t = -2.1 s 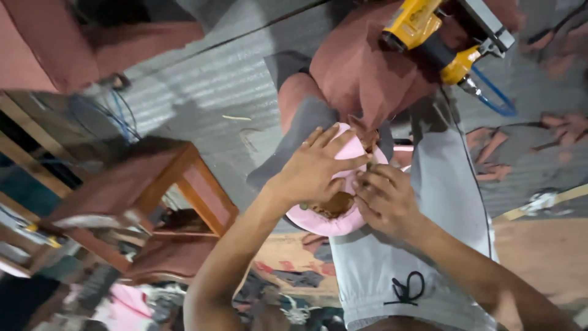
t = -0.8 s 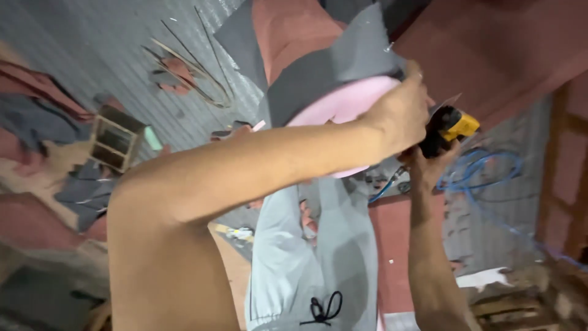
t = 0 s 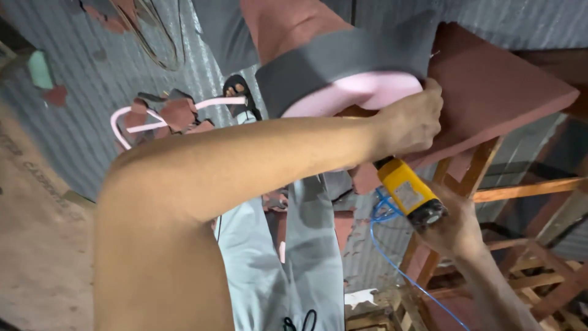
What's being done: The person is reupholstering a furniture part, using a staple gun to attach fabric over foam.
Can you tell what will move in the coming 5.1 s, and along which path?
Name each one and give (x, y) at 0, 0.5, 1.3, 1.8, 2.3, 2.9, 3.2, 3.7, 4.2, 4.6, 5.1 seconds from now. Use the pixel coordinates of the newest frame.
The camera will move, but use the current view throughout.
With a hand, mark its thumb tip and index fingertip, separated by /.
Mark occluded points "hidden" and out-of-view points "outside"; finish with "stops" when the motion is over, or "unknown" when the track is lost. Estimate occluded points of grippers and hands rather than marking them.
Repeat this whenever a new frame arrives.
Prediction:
yellow pneumatic staple gun: (409, 191) (398, 179) (479, 91) (416, 51) (326, 32) (334, 14) (312, 46) (334, 29) (319, 47) (312, 43) (321, 63)
sofa armrest padded with pink foam: (354, 106) (348, 98) (299, 108) (283, 104) (242, 84) (229, 74) (236, 73) (249, 72) (249, 79) (238, 81) (231, 103)
left hand: (409, 139)/(406, 129) (407, 127)/(404, 121) (382, 112)/(343, 91) (347, 67)/(321, 85) (284, 57)/(264, 62) (265, 55)/(255, 63) (279, 59)/(260, 61) (287, 62)/(278, 69) (280, 68)/(274, 74) (270, 74)/(265, 78) (265, 92)/(256, 103)
right hand: (411, 208)/(417, 181) (403, 204)/(409, 177) (484, 120)/(496, 80) (448, 74)/(434, 36) (371, 22)/outside outside (364, 13)/outside outside (375, 15)/outside (364, 9)/outside (361, 27)/(309, 21)

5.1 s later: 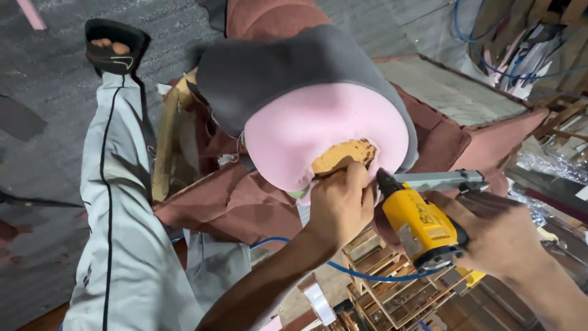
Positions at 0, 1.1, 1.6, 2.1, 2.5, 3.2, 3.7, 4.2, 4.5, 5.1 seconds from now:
yellow pneumatic staple gun: (420, 223) (416, 264) (385, 266) (372, 260) (369, 262) (381, 281) (376, 265) (371, 273) (362, 262) (371, 288)
sofa armrest padded with pink foam: (327, 143) (329, 154) (307, 173) (302, 177) (297, 172) (299, 168) (314, 161) (325, 160) (334, 162) (377, 187)
left hand: (370, 184)/(361, 182) (362, 211)/(349, 214) (342, 218)/(328, 225) (331, 232)/(320, 218) (323, 211)/(315, 214) (340, 231)/(284, 198) (343, 214)/(291, 167) (342, 210)/(299, 157) (343, 206)/(308, 155) (362, 230)/(355, 170)
right hand: (450, 236)/(435, 194) (429, 270)/(431, 234) (391, 274)/(396, 237) (376, 272)/(381, 237) (371, 276)/(376, 241) (378, 285)/(387, 245) (380, 273)/(387, 240) (360, 290)/(374, 256) (359, 285)/(376, 248) (353, 307)/(367, 300)

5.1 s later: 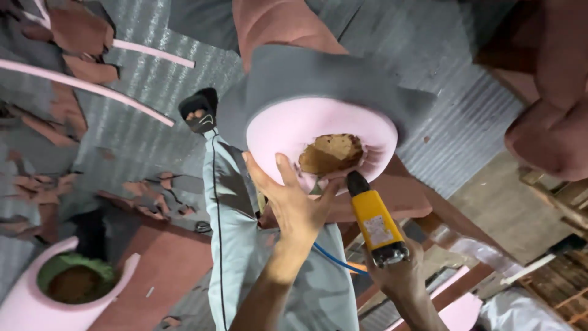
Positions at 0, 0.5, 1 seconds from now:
yellow pneumatic staple gun: (377, 222) (365, 222) (355, 246)
sofa armrest padded with pink foam: (322, 145) (335, 149) (301, 133)
left hand: (336, 183)/(281, 150) (340, 184)/(287, 155) (308, 163)/(249, 135)
right hand: (364, 244)/(376, 234) (358, 242)/(372, 222) (366, 261)/(366, 233)

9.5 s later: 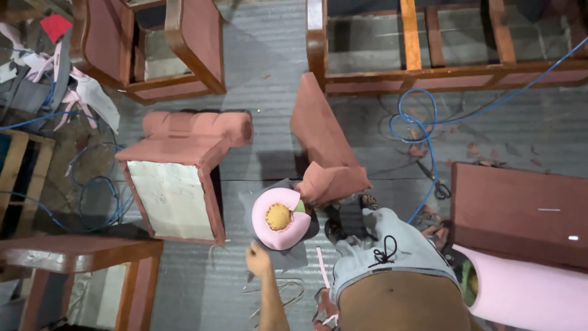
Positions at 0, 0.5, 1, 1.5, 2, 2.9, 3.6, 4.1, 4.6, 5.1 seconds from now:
yellow pneumatic staple gun: hidden (467, 217) (342, 135) (331, 149) (328, 152) (344, 129) stops
sofa armrest padded with pink foam: (280, 218) (280, 218) (280, 218) (280, 218) (280, 218) (286, 213) (316, 195) (313, 194) (299, 192) (290, 195)
reddish-brown fabric cover with grey backing: (276, 186) (276, 186) (270, 206) (257, 199) (241, 199) (254, 210) (287, 188) (289, 186) (283, 189) (284, 190)
left hand: (255, 237)/(258, 243) (270, 261)/(275, 261) (291, 277)/(289, 277) (313, 273)/(314, 282) (258, 270)/(259, 270) (243, 234)/(244, 224) (274, 210)/(277, 203) (276, 207)/(275, 201) (271, 209)/(267, 202) (277, 208)/(264, 204)
right hand: (438, 280)/(444, 278) (462, 233)/(466, 230) (353, 153)/(350, 134) (345, 161)/(337, 146) (344, 165)/(336, 151) (284, 214)/(285, 211) (320, 211)/(308, 198) (342, 185)/(341, 180) (310, 238)/(318, 231) (310, 214)/(314, 216)

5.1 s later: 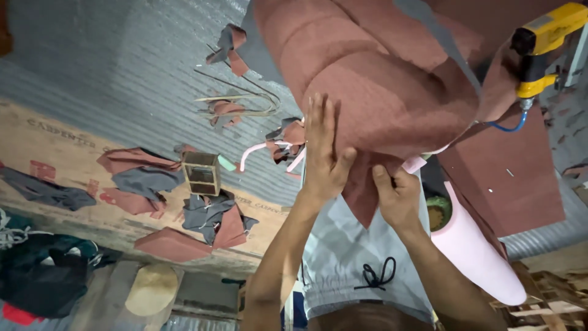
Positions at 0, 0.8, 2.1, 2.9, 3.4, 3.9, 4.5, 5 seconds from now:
yellow pneumatic staple gun: (544, 44) (544, 44) (555, 48) (376, 175) (376, 175) (485, 150) (549, 41) (547, 19)
sofa armrest padded with pink foam: (386, 133) (383, 130) (376, 122) (393, 97) (389, 101) (375, 110) (349, 121) (359, 120)
reddish-brown fabric cover with grey backing: (381, 106) (369, 101) (362, 108) (335, 100) (340, 97) (351, 97) (354, 91) (355, 86)
left hand: (354, 148)/(330, 101) (366, 156)/(318, 108) (358, 145)/(307, 113) (343, 143)/(298, 123) (334, 139)/(301, 124) (352, 148)/(306, 124) (339, 164)/(316, 141) (328, 164)/(330, 152)
right hand: (377, 168)/(373, 163) (376, 151)/(370, 158) (524, 74)/(555, 54) (400, 196)/(382, 158) (402, 191)/(386, 159) (460, 163)/(472, 123) (518, 82)/(564, 49) (529, 61)/(562, 28)

